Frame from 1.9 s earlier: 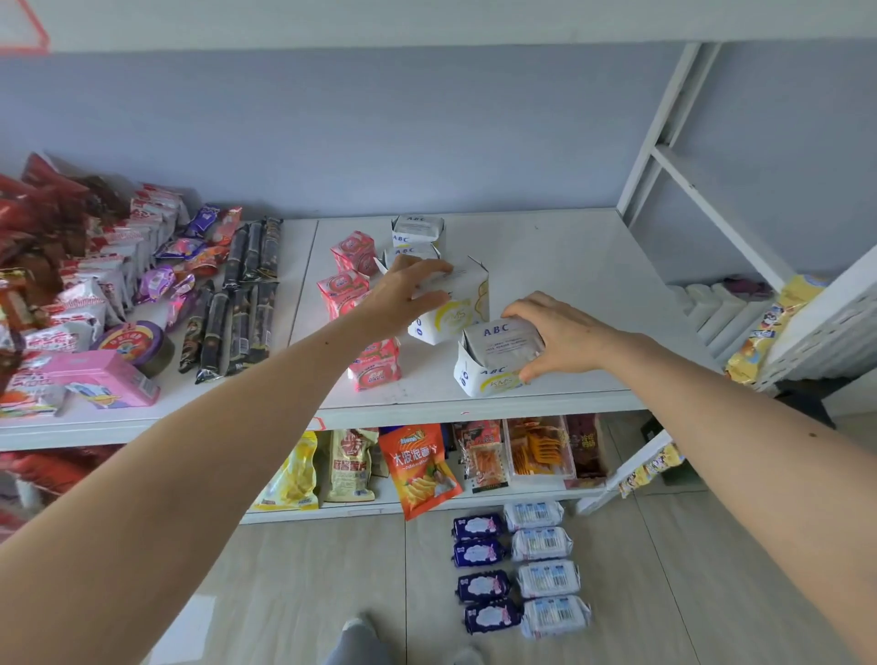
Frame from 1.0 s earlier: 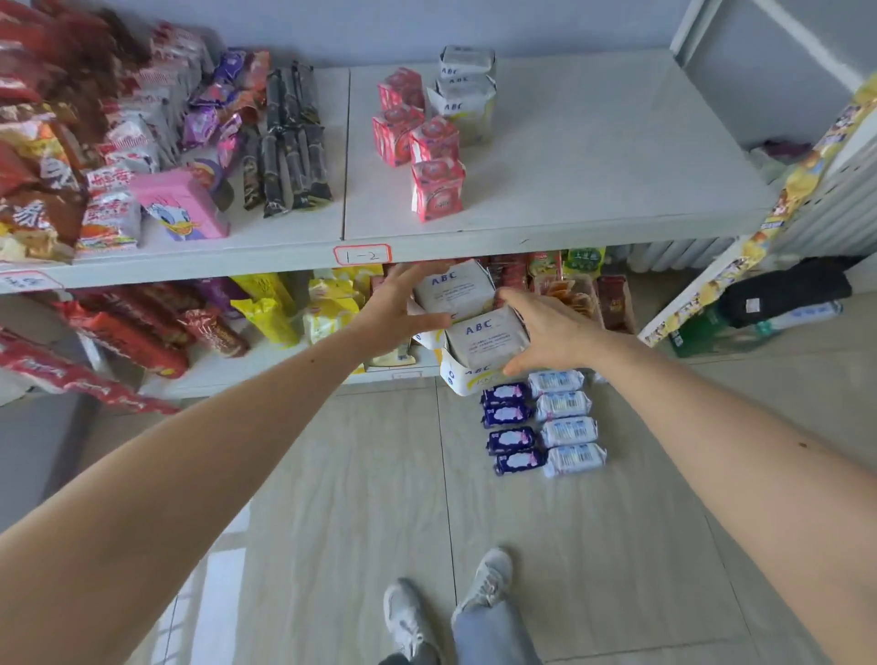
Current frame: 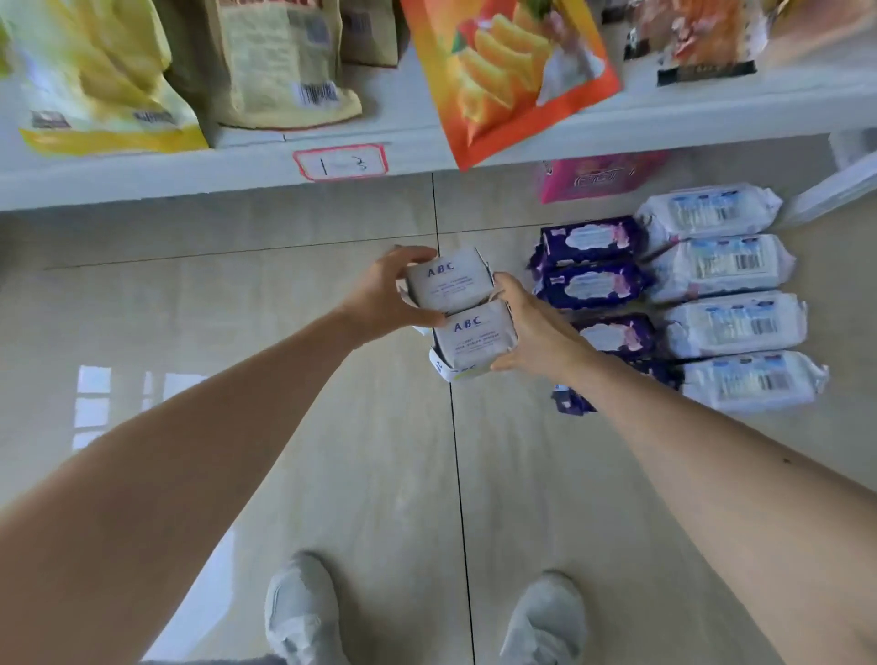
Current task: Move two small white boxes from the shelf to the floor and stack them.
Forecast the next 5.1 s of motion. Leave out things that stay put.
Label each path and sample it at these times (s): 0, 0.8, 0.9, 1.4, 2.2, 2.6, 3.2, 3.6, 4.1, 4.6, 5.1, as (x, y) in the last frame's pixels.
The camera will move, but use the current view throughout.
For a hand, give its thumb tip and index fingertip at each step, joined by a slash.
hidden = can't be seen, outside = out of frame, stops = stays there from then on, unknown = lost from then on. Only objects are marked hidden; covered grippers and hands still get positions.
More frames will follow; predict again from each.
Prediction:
small white ABC box: (449, 280) (454, 261) (457, 258) (481, 255) stops
small white ABC box: (473, 339) (463, 312) (463, 308) (481, 308) (492, 298) stops
left hand: (445, 323)/(436, 257) (447, 303)/(433, 239) (456, 306)/(442, 240) (473, 297)/(465, 231) (478, 133)/(490, 94) unknown
right hand: (488, 368)/(489, 286) (474, 347)/(465, 267) (477, 340)/(469, 269) (492, 340)/(491, 258) (814, 118)/outside unknown

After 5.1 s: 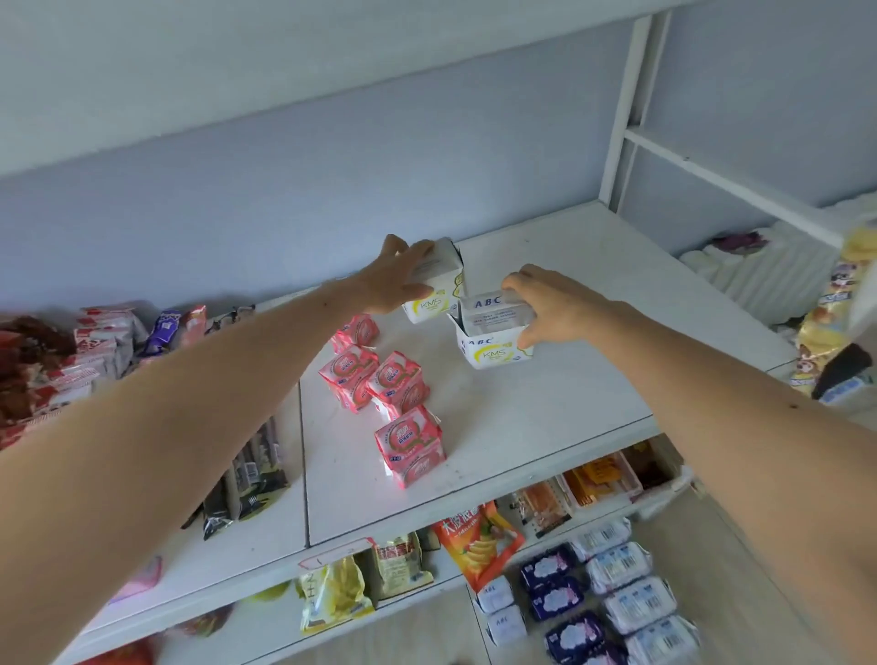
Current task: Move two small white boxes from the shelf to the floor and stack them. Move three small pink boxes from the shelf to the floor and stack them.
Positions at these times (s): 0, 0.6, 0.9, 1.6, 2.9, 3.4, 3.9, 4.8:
small white ABC box: (436, 281) (546, 402) (541, 520) outside outside outside stops
small white ABC box: (493, 330) (597, 474) (593, 596) outside outside outside stops
left hand: (428, 285)/(429, 244) (551, 439)/(522, 359) (545, 563)/(517, 481) outside outside/(501, 662) outside outside (379, 580)/(381, 541)
right hand: (522, 346)/(508, 295) (643, 509)/(599, 424) (632, 637)/(588, 512) outside outside outside outside (490, 543)/(470, 507)

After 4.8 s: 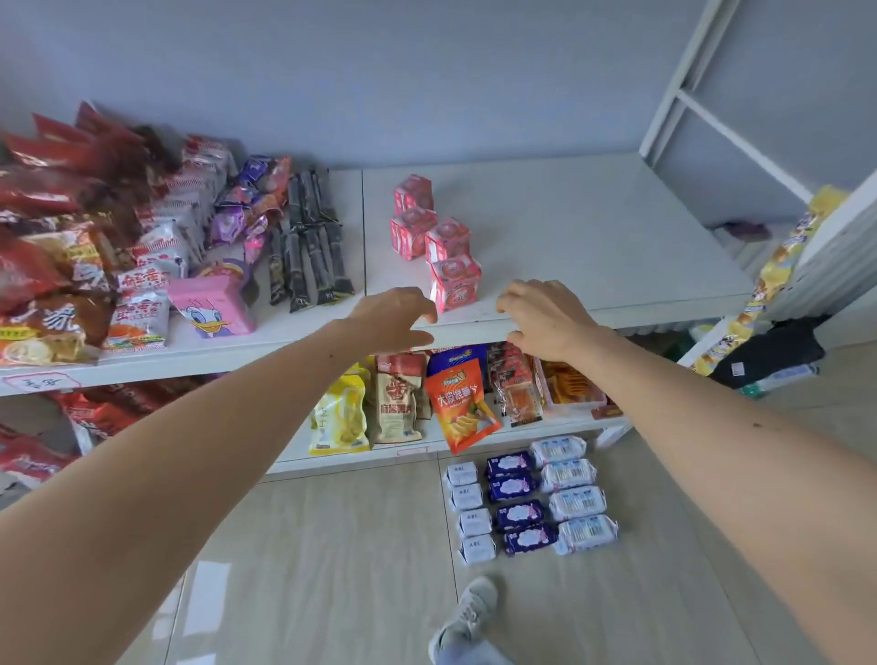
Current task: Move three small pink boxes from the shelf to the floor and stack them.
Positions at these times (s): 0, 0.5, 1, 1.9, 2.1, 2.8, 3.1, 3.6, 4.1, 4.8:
small pink box: (455, 282) (451, 284) (513, 278) (510, 287) (501, 295) (413, 437) (429, 470) (428, 528) (421, 516) (423, 511)
small pink box: (448, 241) (448, 241) (454, 245) (468, 248) (462, 264) (393, 389) (408, 429) (417, 500) (415, 494) (420, 490)
left hand: (433, 334)/(435, 317) (416, 271)/(413, 261) (455, 256)/(443, 222) (462, 262)/(460, 226) (452, 274)/(457, 240) (377, 427)/(390, 378) (398, 462)/(404, 418) (415, 523)/(418, 489) (416, 512)/(416, 484) (417, 509)/(411, 478)
right hand: (511, 329)/(501, 309) (466, 298)/(447, 255) (527, 289)/(515, 252) (524, 294)/(513, 260) (514, 305)/(500, 269) (426, 456)/(421, 410) (437, 490)/(436, 446) (433, 540)/(425, 495) (424, 523)/(424, 493) (436, 522)/(432, 497)

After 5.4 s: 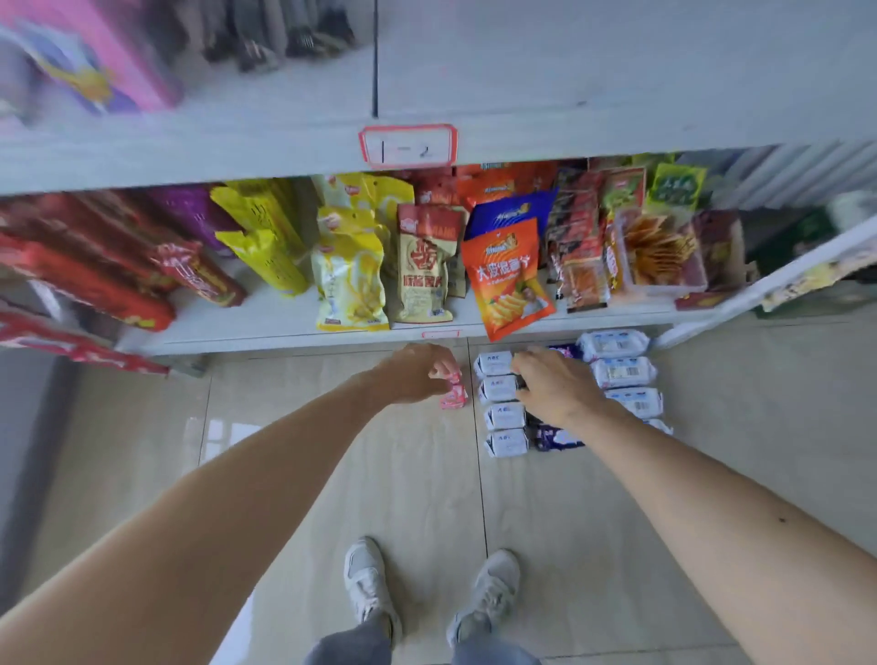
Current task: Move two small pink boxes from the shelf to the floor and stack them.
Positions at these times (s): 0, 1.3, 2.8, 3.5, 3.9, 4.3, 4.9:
small pink box: hidden outside outside (621, 139) (531, 347) (468, 451) (454, 450)
small pink box: outside outside outside (576, 38) (492, 283) (453, 416) (448, 425)
left hand: (447, 384)/(451, 373) outside outside (587, 74)/outside (500, 326)/(492, 252) (450, 443)/(449, 404) (443, 443)/(446, 417)
right hand: (526, 379)/(522, 372) outside outside (665, 170)/(659, 55) (555, 382)/(535, 254) (474, 468)/(468, 405) (461, 458)/(460, 422)

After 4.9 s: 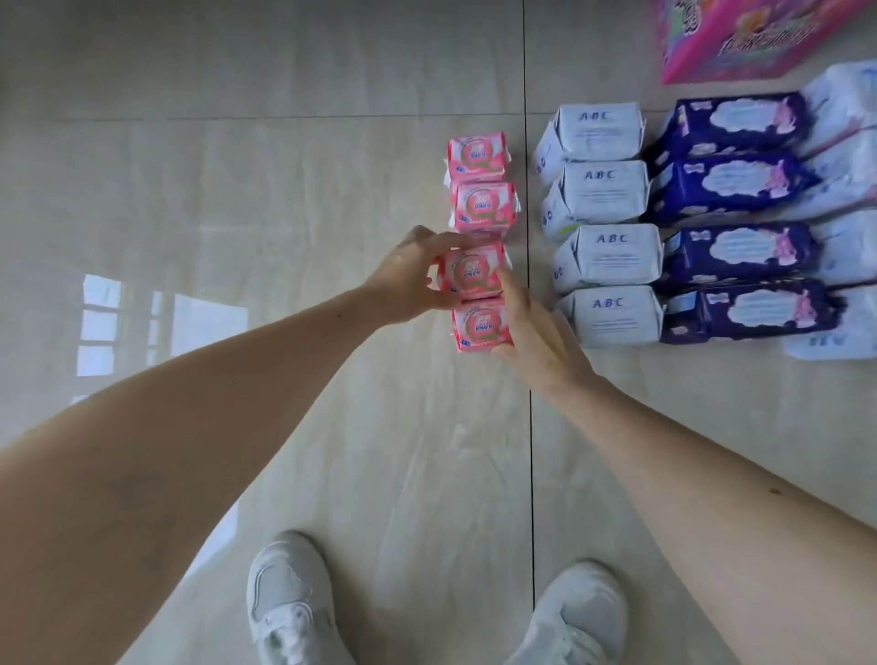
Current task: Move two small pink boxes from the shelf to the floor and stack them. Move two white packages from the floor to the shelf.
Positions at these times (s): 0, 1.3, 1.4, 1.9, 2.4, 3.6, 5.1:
white and blue soft package: (843, 325) (843, 325) (843, 325) (843, 325) (843, 325) outside hidden
white and blue soft package: (847, 247) (847, 247) (847, 247) (847, 247) (847, 247) outside hidden
left hand: (458, 305)/(470, 245) outside outside outside outside outside unknown
right hand: (499, 341)/(503, 258) outside outside outside outside outside unknown

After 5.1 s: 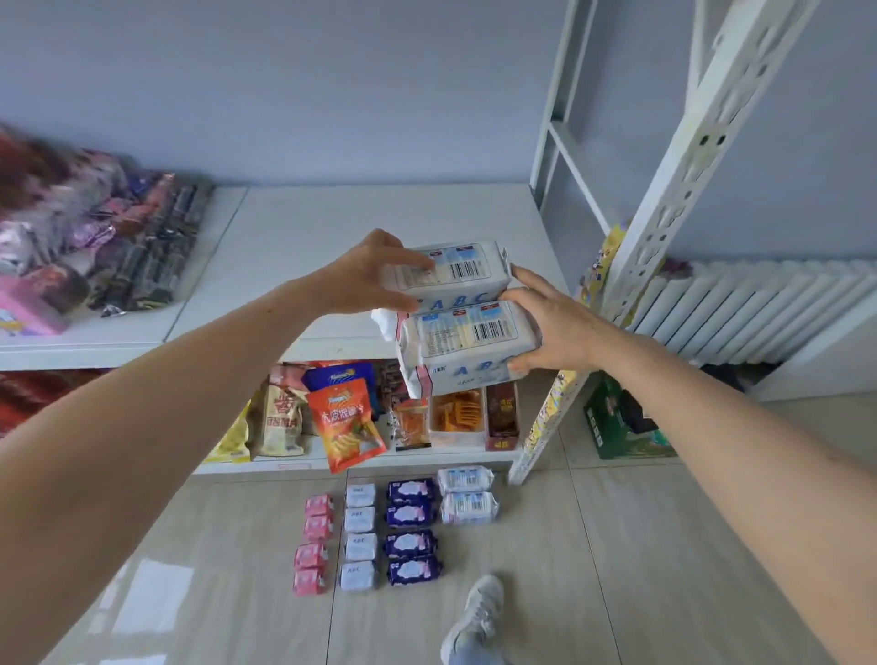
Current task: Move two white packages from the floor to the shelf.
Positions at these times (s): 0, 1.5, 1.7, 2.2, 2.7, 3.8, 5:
white and blue soft package: (466, 346) (473, 294) (477, 278) (484, 239) (485, 237) (481, 217) hidden
white and blue soft package: (445, 276) (467, 241) (474, 226) (481, 191) (482, 188) (487, 176) hidden
left hand: (415, 304)/(433, 268) (448, 291)/(455, 250) (454, 272)/(462, 235) (462, 221)/(464, 198) (463, 246)/(461, 196) (457, 239)/(446, 191) (450, 498)/(448, 492)
right hand: (508, 367)/(496, 294) (494, 315)/(487, 248) (497, 298)/(494, 235) (497, 255)/(499, 199) (507, 254)/(504, 200) (503, 246)/(505, 197) (502, 492)/(499, 479)

